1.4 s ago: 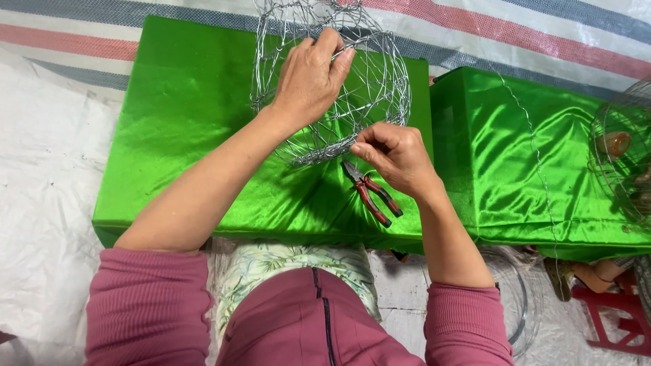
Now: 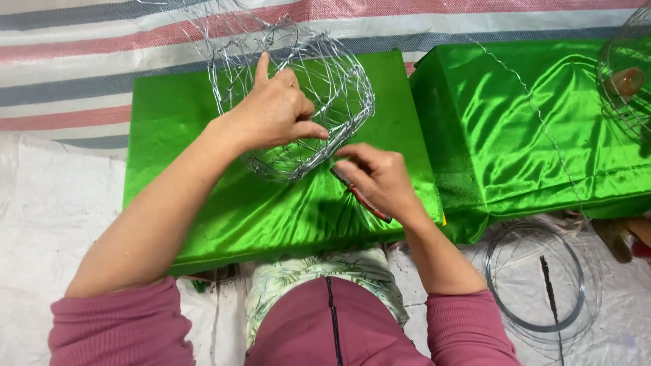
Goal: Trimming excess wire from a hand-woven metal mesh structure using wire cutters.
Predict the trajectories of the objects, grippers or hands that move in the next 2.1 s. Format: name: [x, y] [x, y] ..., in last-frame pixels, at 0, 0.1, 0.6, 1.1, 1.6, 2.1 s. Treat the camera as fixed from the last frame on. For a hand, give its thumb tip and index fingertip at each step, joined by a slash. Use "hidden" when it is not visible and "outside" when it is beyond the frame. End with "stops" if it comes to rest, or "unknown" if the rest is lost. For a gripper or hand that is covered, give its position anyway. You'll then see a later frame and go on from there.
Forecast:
woven silver wire mesh basket: [293, 100] [290, 102] [266, 87] [250, 83] [252, 94] [247, 96]
red-handled wire cutters: [361, 195] [361, 195] [358, 188] [366, 181] [331, 164] [323, 152]
left hand: [328, 141]/[297, 134] [324, 135]/[294, 128] [291, 67]/[256, 76] [264, 54]/[240, 71] [272, 83]/[244, 91] [279, 85]/[250, 101]
right hand: [338, 165]/[336, 156] [366, 161]/[365, 150] [360, 204]/[369, 181] [370, 193]/[380, 200] [331, 188]/[322, 174] [308, 174]/[315, 146]

